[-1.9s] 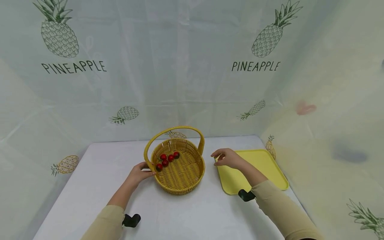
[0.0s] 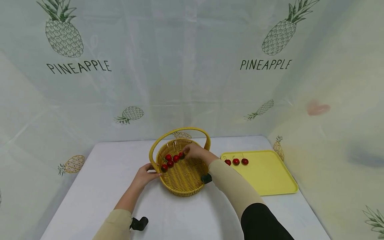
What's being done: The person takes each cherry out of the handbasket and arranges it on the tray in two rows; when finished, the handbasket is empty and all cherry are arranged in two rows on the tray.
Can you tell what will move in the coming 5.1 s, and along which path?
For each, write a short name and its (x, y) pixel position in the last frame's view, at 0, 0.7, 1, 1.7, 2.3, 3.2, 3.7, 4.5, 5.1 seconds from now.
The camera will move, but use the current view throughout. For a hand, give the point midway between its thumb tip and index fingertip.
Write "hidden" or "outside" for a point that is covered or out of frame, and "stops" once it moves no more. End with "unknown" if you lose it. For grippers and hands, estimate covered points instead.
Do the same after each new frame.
red cherry: (181, 155) (181, 155) (181, 156) (184, 154) (187, 161) (204, 166) (219, 167) (242, 165) (252, 162)
right hand: (183, 157) (178, 159) (178, 159) (182, 158) (186, 164) (203, 170) (219, 170) (243, 168) (252, 164)

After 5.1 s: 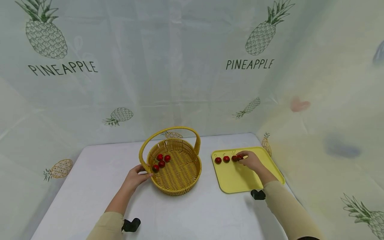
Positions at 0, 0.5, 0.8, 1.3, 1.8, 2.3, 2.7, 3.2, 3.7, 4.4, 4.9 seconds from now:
right hand: (240, 160) (244, 159) (245, 159) (244, 160) (243, 159) (244, 159) (245, 159) (242, 157) (230, 159) (208, 165) (192, 167)

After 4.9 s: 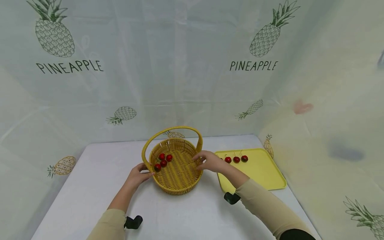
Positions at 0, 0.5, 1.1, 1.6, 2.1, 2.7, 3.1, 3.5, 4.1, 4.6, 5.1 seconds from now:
red cherry: (169, 158) (169, 158) (169, 158) (169, 158) (168, 158) (169, 158) (170, 157) (171, 158) (173, 160) (178, 163) (185, 165)
right hand: (194, 166) (182, 163) (173, 161) (169, 162) (168, 162) (167, 162) (168, 161) (170, 161) (172, 163) (177, 166) (184, 168)

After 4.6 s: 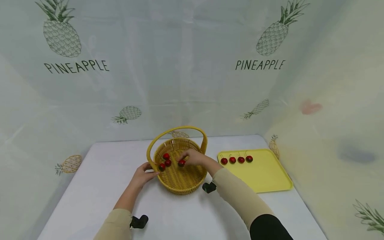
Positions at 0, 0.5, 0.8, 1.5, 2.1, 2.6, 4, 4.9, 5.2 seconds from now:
red cherry: (182, 163) (190, 165) (195, 165) (209, 162) (223, 160) (230, 163) (229, 171) stops
right hand: (181, 166) (188, 169) (193, 169) (206, 166) (219, 163) (230, 165) (229, 173) stops

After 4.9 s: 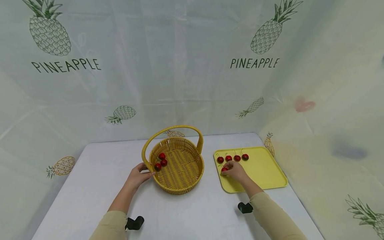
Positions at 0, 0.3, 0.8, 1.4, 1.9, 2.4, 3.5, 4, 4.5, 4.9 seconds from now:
right hand: (225, 173) (225, 171) (211, 167) (192, 169) (179, 169) (169, 167) (156, 169) (155, 171) (156, 173) (157, 173)

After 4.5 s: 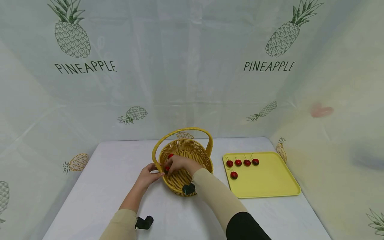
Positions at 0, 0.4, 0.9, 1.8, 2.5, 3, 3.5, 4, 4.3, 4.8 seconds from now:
red cherry: (167, 169) (169, 170) (176, 168) (193, 170) (208, 169) (221, 169) (231, 172) (238, 172) (240, 172) (242, 174)
right hand: (165, 174) (167, 174) (174, 172) (191, 174) (208, 173) (221, 173) (233, 174) (240, 174) (243, 175) (245, 176)

